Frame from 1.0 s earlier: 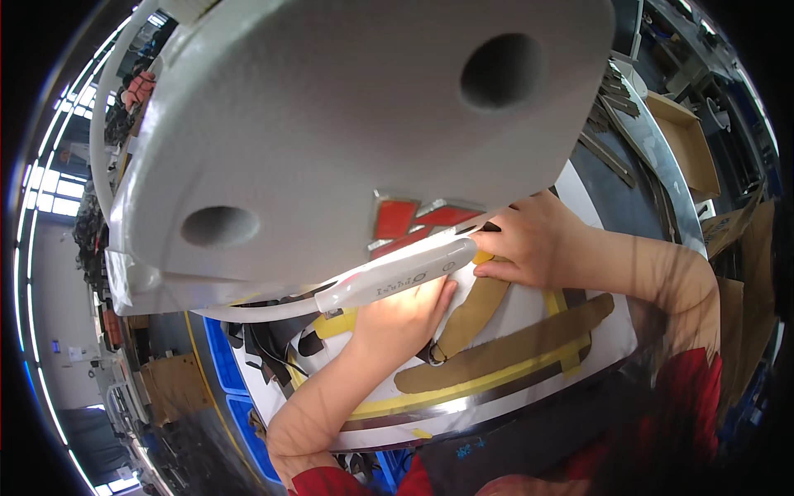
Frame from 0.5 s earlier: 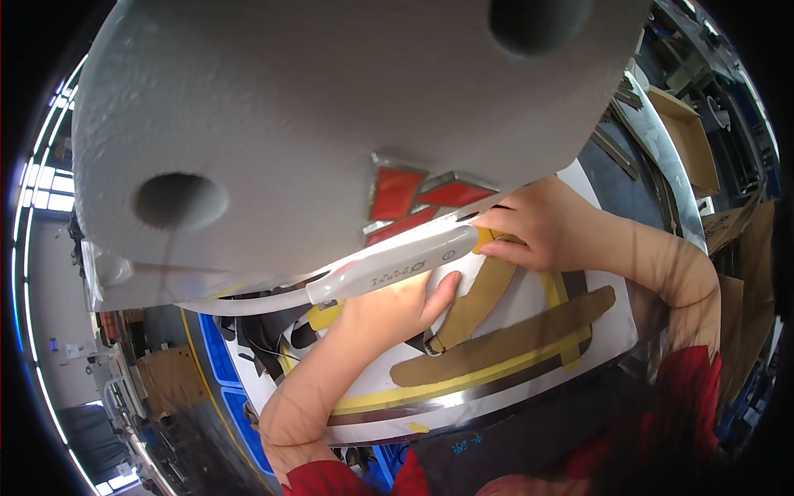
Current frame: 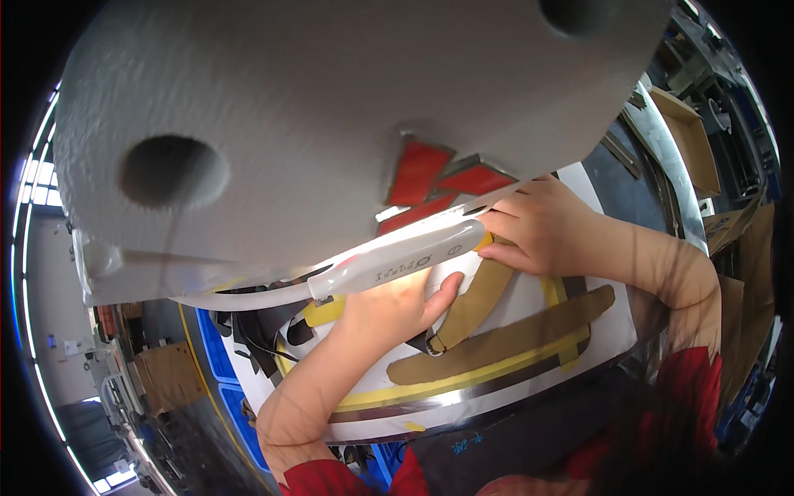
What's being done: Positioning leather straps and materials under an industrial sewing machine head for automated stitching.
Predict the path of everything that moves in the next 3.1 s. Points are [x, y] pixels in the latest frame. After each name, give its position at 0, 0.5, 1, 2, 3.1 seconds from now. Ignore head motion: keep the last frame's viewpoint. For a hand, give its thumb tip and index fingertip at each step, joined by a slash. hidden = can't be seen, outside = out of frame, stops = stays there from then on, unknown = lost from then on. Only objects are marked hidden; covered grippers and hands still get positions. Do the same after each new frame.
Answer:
tan strap with metal ring and dark webbing: [473, 308] [475, 311] [468, 293] [269, 461] [336, 446]
flat tan leather strip with rounded ends: [505, 342] [505, 342] [505, 342] [479, 361] [468, 353]
left hand: [451, 277]/[443, 232] [454, 282]/[446, 234] [446, 267]/[434, 245] outside [359, 454]/[351, 449]
right hand: [487, 255]/[468, 221] [490, 258]/[477, 222] [486, 240]/[471, 211] [544, 328]/[537, 325] [544, 332]/[526, 328]

